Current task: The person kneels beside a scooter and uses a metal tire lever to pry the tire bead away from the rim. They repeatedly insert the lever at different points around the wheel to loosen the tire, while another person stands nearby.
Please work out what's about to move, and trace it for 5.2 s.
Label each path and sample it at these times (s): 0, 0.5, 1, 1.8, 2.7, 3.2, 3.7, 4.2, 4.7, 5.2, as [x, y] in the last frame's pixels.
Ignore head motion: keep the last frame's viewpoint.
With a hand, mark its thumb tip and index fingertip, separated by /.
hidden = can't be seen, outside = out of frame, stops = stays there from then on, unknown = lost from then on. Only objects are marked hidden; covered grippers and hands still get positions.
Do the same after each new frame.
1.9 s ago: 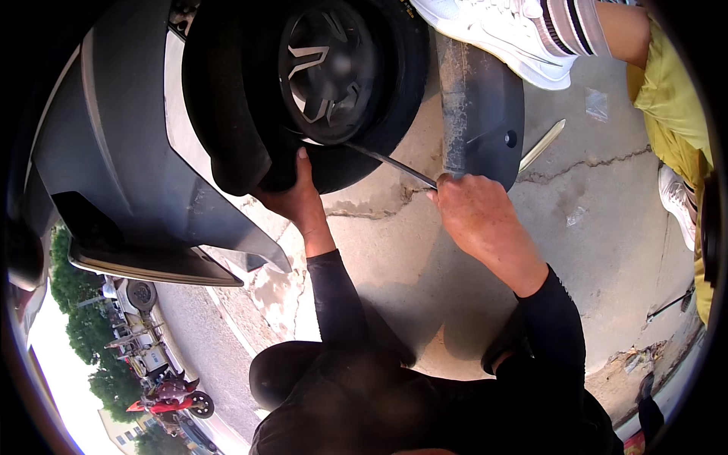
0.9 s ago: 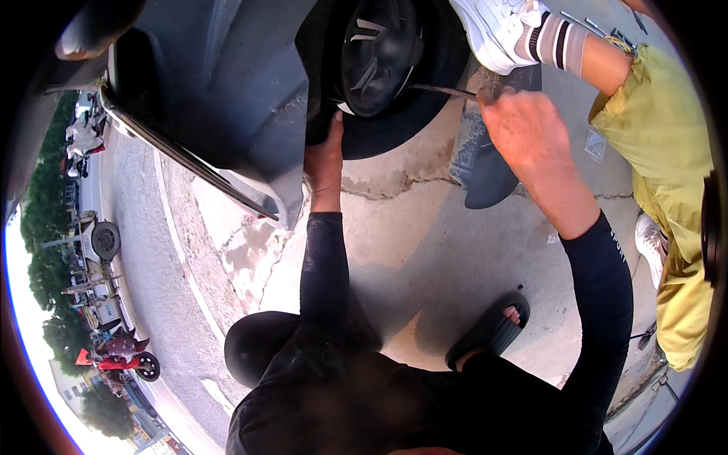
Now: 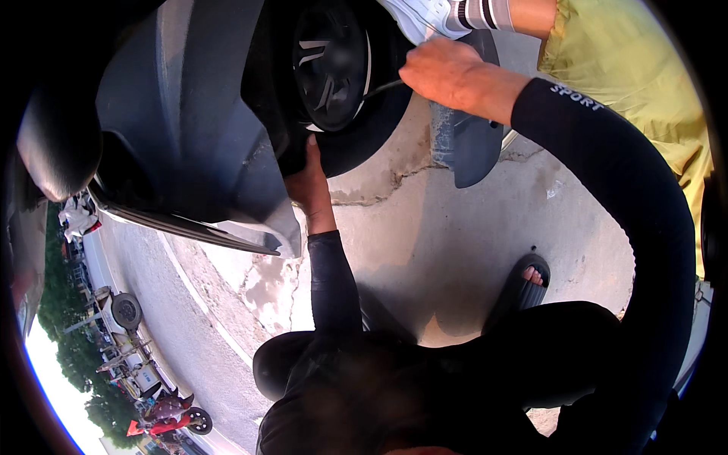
metal tire lever: [392, 85] [417, 107] [411, 97] [406, 152] [375, 163] [368, 166] [372, 172] [377, 184] [381, 183] [427, 146]
scooter wheel with black tire: [337, 75] [339, 73] [345, 68] [327, 80] [311, 78] [326, 68] [331, 64] [330, 67] [337, 65] [361, 65]
left hand: [316, 132]/[254, 147] [316, 133]/[255, 148] [317, 133]/[254, 149] [314, 137]/[245, 153] [311, 143]/[240, 160] [313, 139]/[237, 148] [328, 150]/[284, 144] [314, 147]/[259, 142] [310, 141]/[265, 139] [318, 136]/[267, 140]
right hand: [424, 80]/[425, 80] [446, 119]/[457, 121] [444, 105]/[449, 99] [424, 185]/[435, 190] [379, 196]/[390, 203] [364, 200]/[373, 208] [373, 208]/[382, 215] [387, 221]/[399, 228] [389, 220]/[401, 226] [445, 168]/[453, 172]

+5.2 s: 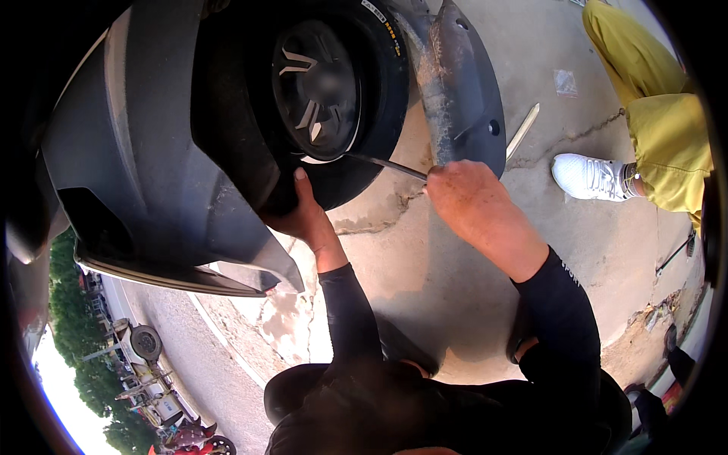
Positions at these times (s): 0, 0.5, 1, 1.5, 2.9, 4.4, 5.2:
metal tire lever: [400, 168] [364, 116] [389, 148] [386, 155] [360, 222] [422, 183] [325, 104]
scooter wheel with black tire: [321, 97] [307, 105] [302, 110] [304, 107] [296, 116] [308, 114] [321, 109]
left hand: [287, 176]/[241, 185] [285, 181]/[231, 205] [283, 181]/[228, 201] [284, 182]/[233, 202] [277, 181]/[221, 205] [289, 175]/[239, 190] [266, 208]/[260, 190]
right hand: [422, 189]/[432, 191] [399, 104]/[404, 80] [430, 151]/[442, 142] [445, 173]/[438, 163] [366, 251]/[375, 269] [476, 203]/[474, 191] [349, 98]/[348, 95]

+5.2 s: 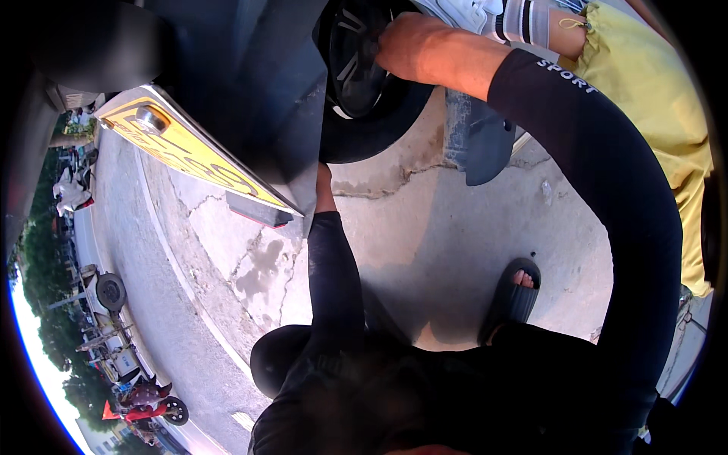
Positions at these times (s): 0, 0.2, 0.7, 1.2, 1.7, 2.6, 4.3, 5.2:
metal tire lever: [380, 61] [414, 75] [431, 112] [429, 117] [428, 130] [414, 145] [370, 151] [382, 146]
scooter wheel with black tire: [364, 68] [355, 64] [361, 68] [356, 66] [358, 65] [341, 63] [331, 65] [319, 58]
left hand: [288, 150]/[283, 131] [269, 145]/[272, 127] [274, 138]/[265, 120] [274, 133]/[264, 111] [312, 137]/[266, 121] [324, 134]/[257, 126] [316, 139]/[266, 110] [302, 135]/[310, 117]
right hand: [405, 62]/[403, 60] [449, 72]/[448, 68] [454, 131]/[467, 132] [442, 135]/[464, 148] [439, 153]/[458, 164] [426, 185]/[436, 191] [357, 185]/[365, 194] [377, 193]/[385, 201]

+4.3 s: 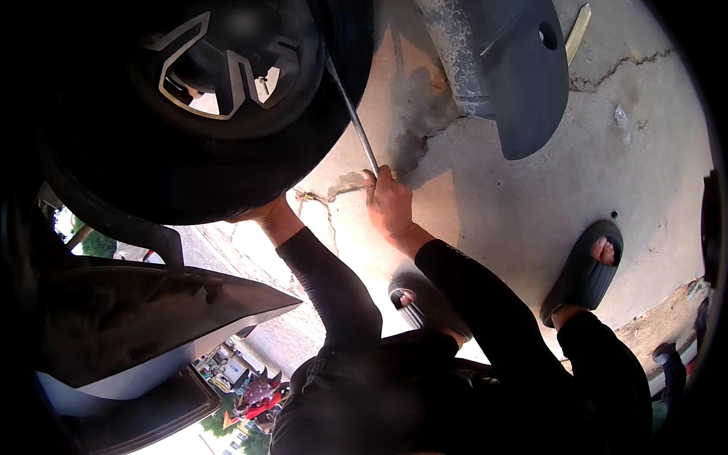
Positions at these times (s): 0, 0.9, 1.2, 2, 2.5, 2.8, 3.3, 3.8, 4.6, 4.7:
metal tire lever: [358, 127] [362, 122] [383, 103] [399, 131] [399, 131] [399, 131] [425, 194] [540, 183] [375, 14] [312, 37]
scooter wheel with black tire: [233, 68] [241, 54] [247, 47] [243, 48] [255, 38] [259, 47] [242, 42] [258, 35] [244, 46] [234, 59]
left hand: [264, 169]/[199, 166] [268, 148]/[274, 116] [268, 143]/[274, 112] [289, 156]/[297, 122] [287, 164]/[294, 128] [262, 163]/[268, 125] [242, 170]/[222, 153] [240, 177]/[223, 158] [230, 184]/[216, 182] [234, 170]/[210, 182]
right hand: [362, 172]/[376, 179] [383, 183]/[398, 187] [405, 161]/[420, 166] [285, 212]/[272, 110] [276, 219]/[271, 109] [395, 192]/[412, 174] [446, 202]/[453, 195] [588, 225]/[596, 222] [463, 69]/[474, 49] [400, 69]/[417, 50]

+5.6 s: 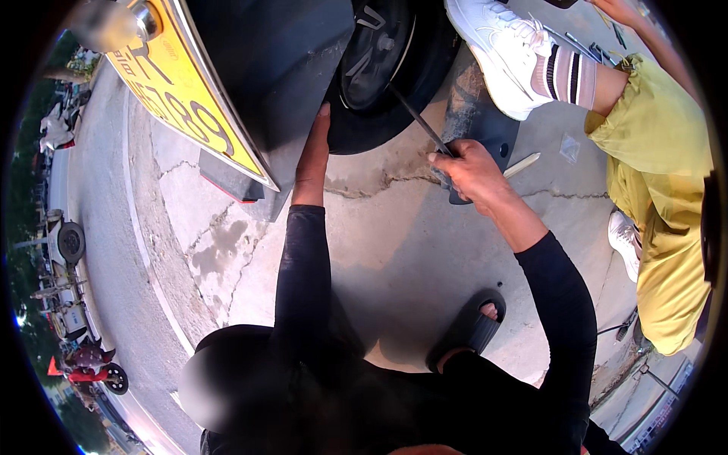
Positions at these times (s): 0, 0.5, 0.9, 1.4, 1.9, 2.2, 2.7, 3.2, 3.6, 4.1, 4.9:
metal tire lever: [422, 123] [403, 56] [409, 50] hidden hidden hidden [443, 92] [440, 110] [433, 112] [423, 143] [373, 157]
scooter wheel with black tire: [381, 59] [380, 64] [385, 62] [375, 68] [374, 68] [374, 71] [377, 60] [374, 59] [375, 55] [366, 56] [351, 54]
left hand: [331, 102]/[291, 92] [330, 105]/[295, 95] [330, 106]/[291, 95] [334, 102]/[288, 94] [265, 118]/[275, 99] [271, 118]/[279, 97] [273, 112]/[276, 94] [312, 110]/[276, 87] [318, 108]/[281, 84] [309, 103]/[281, 81] [304, 106]/[262, 77]
right hand: [436, 147]/[438, 158] [436, 56]/[432, 57] [424, 49]/[424, 50] [397, 39]/[401, 38] [413, 37]/[412, 36] [385, 38]/[384, 36] [465, 108]/[473, 108] [459, 138]/[465, 138] [447, 132]/[457, 135] [426, 180]/[433, 187] [342, 199]/[348, 207]

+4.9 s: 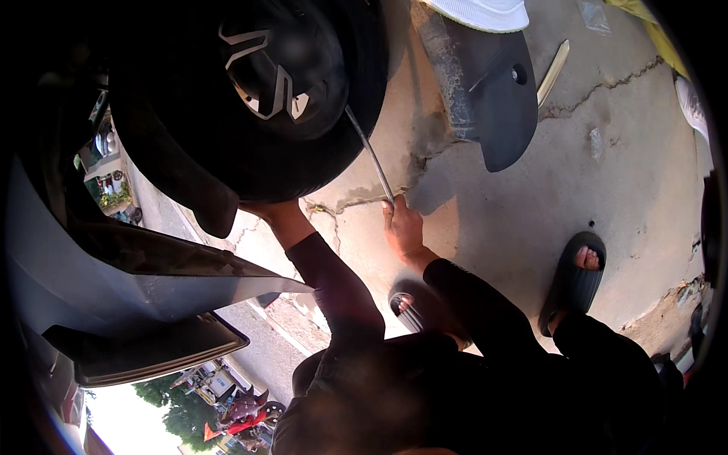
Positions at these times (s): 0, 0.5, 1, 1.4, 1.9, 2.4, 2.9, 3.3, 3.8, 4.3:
metal tire lever: [375, 160] [375, 153] [383, 179] [401, 172] [405, 153] [478, 131] [337, 50] hidden hidden hidden
scooter wheel with black tire: [279, 74] [275, 67] [280, 65] [280, 72] [290, 67] [289, 66] [306, 57] [332, 59] [320, 65] [315, 64]
left hand: [277, 158]/[223, 161] [261, 168]/[270, 135] [260, 172]/[246, 151] [251, 178]/[254, 147] [248, 162]/[249, 133] [248, 170]/[258, 133] [254, 174]/[259, 135] [260, 161]/[266, 124] [255, 164]/[261, 131] [261, 170]/[265, 139]
right hand: [382, 205]/[393, 207] [397, 199]/[408, 203] [409, 225]/[422, 227] [437, 206]/[450, 205] [447, 185]/[461, 190] [572, 165]/[592, 156] [400, 21]/[378, 17] [269, 37]/[267, 32] [305, 45]/[310, 35] [294, 29]/[294, 29]

